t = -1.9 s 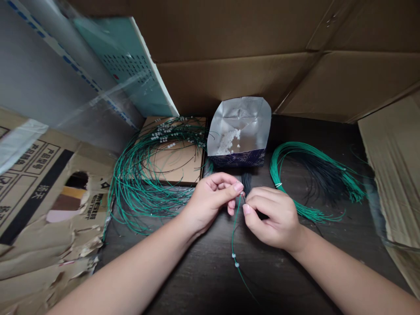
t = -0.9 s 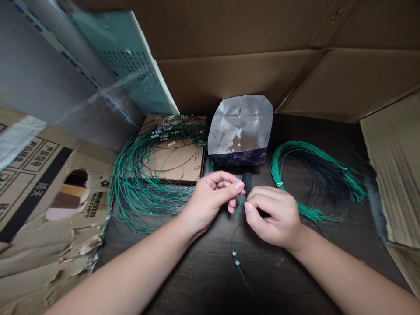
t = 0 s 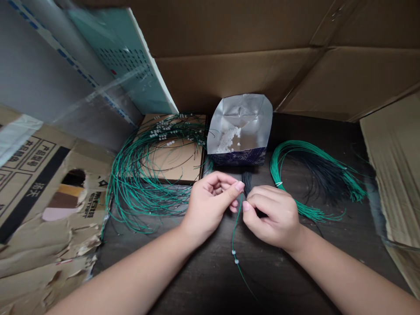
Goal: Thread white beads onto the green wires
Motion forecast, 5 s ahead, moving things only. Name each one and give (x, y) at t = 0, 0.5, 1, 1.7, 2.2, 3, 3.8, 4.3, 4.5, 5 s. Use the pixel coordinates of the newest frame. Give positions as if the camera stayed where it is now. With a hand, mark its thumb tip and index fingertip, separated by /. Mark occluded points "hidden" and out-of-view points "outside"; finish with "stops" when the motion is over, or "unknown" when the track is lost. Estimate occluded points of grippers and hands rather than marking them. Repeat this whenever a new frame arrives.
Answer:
left hand: (253, 185)/(239, 188) (256, 189)/(239, 190) (259, 193)/(242, 192) (261, 195)/(250, 192) (260, 198)/(246, 195) (256, 195)/(247, 193) stops
right hand: (244, 201)/(248, 218) (244, 202)/(248, 218) (245, 201)/(244, 216) (249, 198)/(249, 213) (252, 197)/(260, 216) (250, 198)/(251, 216) (252, 198)/(256, 216) (250, 199)/(253, 218) (250, 199)/(252, 218) (251, 197)/(255, 217)

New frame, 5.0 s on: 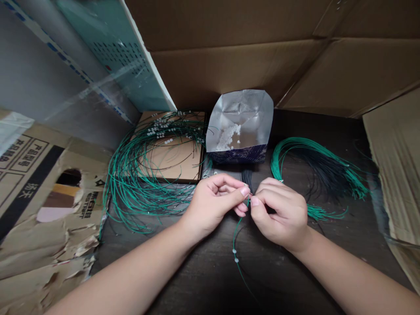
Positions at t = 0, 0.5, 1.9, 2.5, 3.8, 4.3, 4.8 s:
green and black wire strand with white beads: (234, 244) (235, 244) (233, 242) (236, 255) (231, 286) (51, 83) outside
left hand: (259, 191)/(245, 192) (262, 193)/(247, 193) (257, 194)/(241, 193) (250, 191)/(240, 192) (214, 144)/(203, 151) outside/(56, 10) outside
right hand: (251, 196)/(256, 216) (249, 198)/(250, 216) (245, 195)/(249, 206) (242, 191)/(243, 193) (240, 218)/(253, 225) (279, 159)/(282, 171) (277, 170)/(281, 179)

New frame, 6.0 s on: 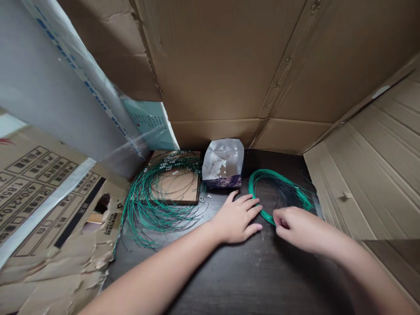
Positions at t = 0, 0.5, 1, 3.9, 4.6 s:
green and black wire pair: (274, 226) (269, 234) (262, 243) (214, 192) (228, 198)
left hand: (263, 229)/(263, 208) (263, 230)/(263, 209) outside/(286, 314) (244, 196)/(256, 187) (262, 209)/(285, 225)

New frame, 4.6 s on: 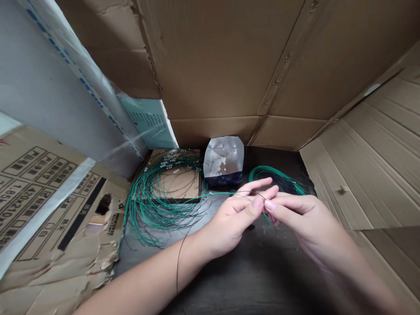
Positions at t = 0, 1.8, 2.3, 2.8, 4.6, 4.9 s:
green and black wire pair: (233, 194) (278, 196) (244, 179) (217, 210) (245, 261) (242, 262)
left hand: (267, 203)/(289, 217) (219, 165)/(222, 162) (238, 184)/(236, 192) (225, 154)/(220, 160) (248, 190)/(246, 209) (246, 207)/(244, 229)

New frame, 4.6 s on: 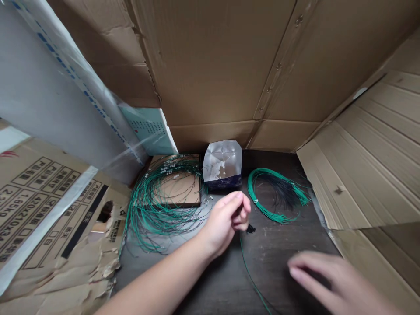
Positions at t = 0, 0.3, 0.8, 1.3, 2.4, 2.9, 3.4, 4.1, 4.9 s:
green and black wire pair: (245, 262) (243, 264) (234, 238) (225, 239) (231, 243) (227, 250) (227, 252) (227, 255) (231, 255)
left hand: (246, 193)/(245, 212) (245, 209)/(244, 231) (225, 197)/(236, 213) (223, 196)/(235, 194) (226, 197)/(224, 201) (231, 197)/(228, 204) (232, 199)/(229, 204) (228, 196)/(225, 199) (230, 199)/(224, 199)
right hand: (285, 257)/(279, 259) (243, 205)/(243, 211) (234, 196)/(237, 204) (222, 213)/(228, 222) (224, 207)/(219, 214) (227, 166)/(224, 167) (224, 176)/(221, 175) (231, 233)/(224, 233) (223, 227)/(226, 235)

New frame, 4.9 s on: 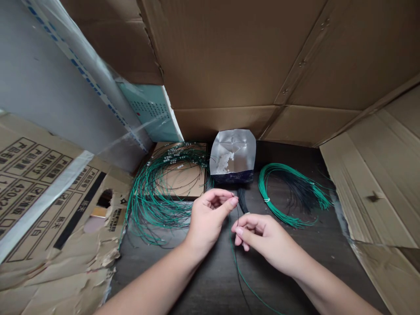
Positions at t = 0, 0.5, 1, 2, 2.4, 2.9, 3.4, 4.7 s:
green and black wire pair: (237, 262) (238, 259) (239, 261) (236, 243) (234, 242) (235, 243) stops
left hand: (239, 198)/(232, 197) (242, 201)/(229, 199) (243, 201)/(236, 198) (240, 203)/(238, 203) stops
right hand: (230, 229)/(232, 236) (226, 233)/(228, 239) (241, 226)/(238, 228) (245, 202)/(243, 198) (244, 205)/(243, 204) (243, 206)/(241, 203) (243, 206)/(241, 205) (243, 207)/(244, 201)

